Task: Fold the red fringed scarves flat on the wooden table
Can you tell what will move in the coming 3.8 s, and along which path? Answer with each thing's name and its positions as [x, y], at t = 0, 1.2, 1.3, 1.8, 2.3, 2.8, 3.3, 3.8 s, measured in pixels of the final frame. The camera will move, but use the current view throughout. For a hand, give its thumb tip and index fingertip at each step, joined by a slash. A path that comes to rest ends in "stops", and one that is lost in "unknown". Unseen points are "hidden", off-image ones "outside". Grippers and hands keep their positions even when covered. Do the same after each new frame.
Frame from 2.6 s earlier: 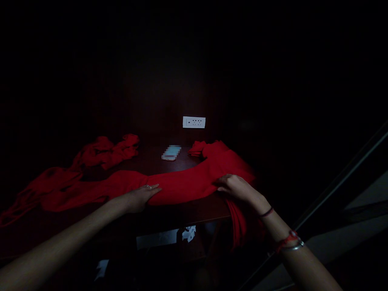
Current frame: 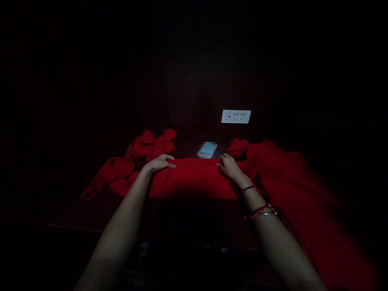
red fringed scarf: [194, 178] [212, 174] [213, 173] [209, 170] [210, 170] [211, 170] [212, 172] [207, 173]
left hand: [177, 166]/[176, 165] [194, 184]/[209, 179] [195, 179]/[208, 176] [195, 169]/[200, 170] [199, 174]/[199, 173] [197, 171]/[198, 171] [196, 178]/[195, 178] [198, 175]/[198, 176]
right hand: [218, 164]/[218, 163] [225, 190]/[221, 184] [223, 193]/[220, 182] [223, 180]/[220, 177] [226, 180]/[222, 170] [232, 174]/[229, 174] [233, 180]/[230, 179] [215, 183]/[212, 185]

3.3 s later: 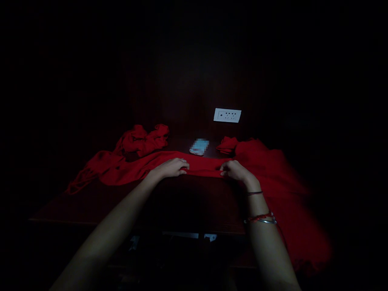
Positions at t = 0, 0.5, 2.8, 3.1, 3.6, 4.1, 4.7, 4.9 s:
red fringed scarf: [203, 167] [198, 167] [188, 172] [197, 170] [190, 176] [190, 178] stops
left hand: [188, 172]/[187, 172] [190, 169]/[190, 170] [149, 157]/[148, 148] [187, 183]/[190, 172] [175, 199]/[174, 199] [169, 198]/[175, 202] [177, 198]/[178, 203] [179, 202]/[182, 208]
right hand: [222, 175]/[219, 173] [206, 177]/[203, 179] [204, 181]/[202, 182] [208, 174]/[206, 174] [211, 176]/[208, 176] [208, 188]/[206, 190] [211, 186]/[210, 189] [207, 191]/[204, 191]

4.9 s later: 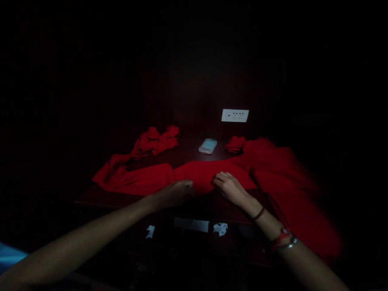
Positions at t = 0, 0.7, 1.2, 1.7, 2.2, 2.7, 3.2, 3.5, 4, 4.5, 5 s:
red fringed scarf: [202, 175] [200, 176] [225, 159] [262, 184] [243, 187] [221, 171] [220, 179] [217, 177] [218, 170] [214, 181] [217, 164]
left hand: [190, 194]/[193, 199] [199, 161]/[198, 163] [230, 132]/[235, 125] [291, 149]/[296, 141] [220, 179]/[219, 168] [204, 152]/[203, 155] [197, 172]/[196, 169] [192, 164]/[191, 165] [186, 145]/[186, 148] [187, 159]/[183, 150] [197, 164]/[201, 152]
right hand: [216, 186]/[213, 185] [214, 184]/[210, 183] [257, 169]/[250, 164] [323, 190]/[310, 186] [284, 203]/[276, 188] [257, 181]/[252, 177] [228, 168]/[225, 167] [227, 160]/[224, 161] [233, 155]/[229, 152] [209, 172]/[206, 166] [223, 155]/[220, 156]

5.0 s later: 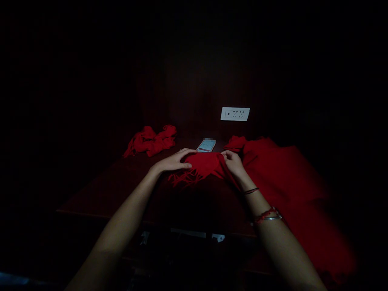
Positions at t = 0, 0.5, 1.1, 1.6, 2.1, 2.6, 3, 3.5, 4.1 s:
red fringed scarf: [215, 167] [217, 170] [219, 166] [218, 169] [219, 159] [221, 171] [227, 174] [231, 190] [236, 188]
left hand: [194, 168]/[198, 154] [185, 158]/[192, 151] [189, 153]/[192, 148] [198, 168]/[198, 151] [189, 147]/[192, 149] [198, 168]/[200, 156] [199, 164]/[201, 163] [183, 200]/[187, 194] [218, 203]/[226, 205]
right hand: [222, 157]/[219, 158] [226, 165]/[221, 164] [227, 158]/[224, 159] [222, 168]/[223, 152] [233, 146]/[228, 143] [235, 172]/[235, 167] [247, 173]/[246, 174] [254, 204]/[250, 202] [270, 206]/[265, 204]

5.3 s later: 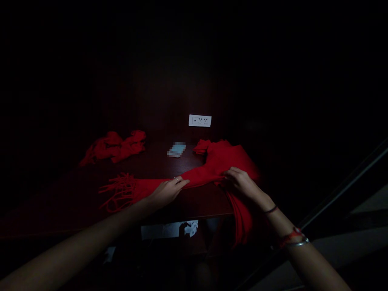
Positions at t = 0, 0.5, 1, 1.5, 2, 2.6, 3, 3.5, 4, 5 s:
red fringed scarf: [201, 175] [194, 179] [194, 178] [191, 178] [192, 177] [190, 177] [185, 183] [183, 183] stops
left hand: [181, 188]/[189, 182] [170, 193]/[174, 191] [135, 177]/[145, 176] [188, 199]/[190, 187] [185, 193]/[186, 193] [141, 173]/[149, 170] [150, 184]/[159, 178] [149, 180]/[158, 182] [157, 189]/[155, 184] [140, 200]/[140, 202]
right hand: [227, 177]/[223, 177] [212, 188]/[208, 189] [217, 184]/[214, 185] [211, 183]/[210, 183] [202, 189]/[202, 190] [208, 179]/[207, 181] [200, 184]/[194, 179] [195, 180]/[190, 178] [201, 180]/[192, 178] [191, 195]/[190, 197]

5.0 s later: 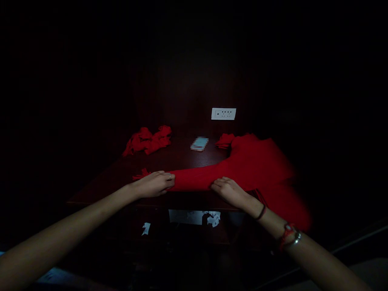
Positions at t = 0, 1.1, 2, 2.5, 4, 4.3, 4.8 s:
red fringed scarf: [205, 177] [204, 178] [207, 172] [207, 169] [212, 171] [212, 169] [215, 169]
left hand: [169, 187]/[169, 189] [180, 163]/[180, 161] [173, 158]/[174, 155] [185, 167]/[191, 163] [166, 156]/[166, 158] [173, 158]/[177, 155] [168, 163]/[172, 155]
right hand: [215, 188]/[214, 190] [216, 161]/[216, 159] [222, 154]/[219, 151] [202, 183]/[194, 176] unknown

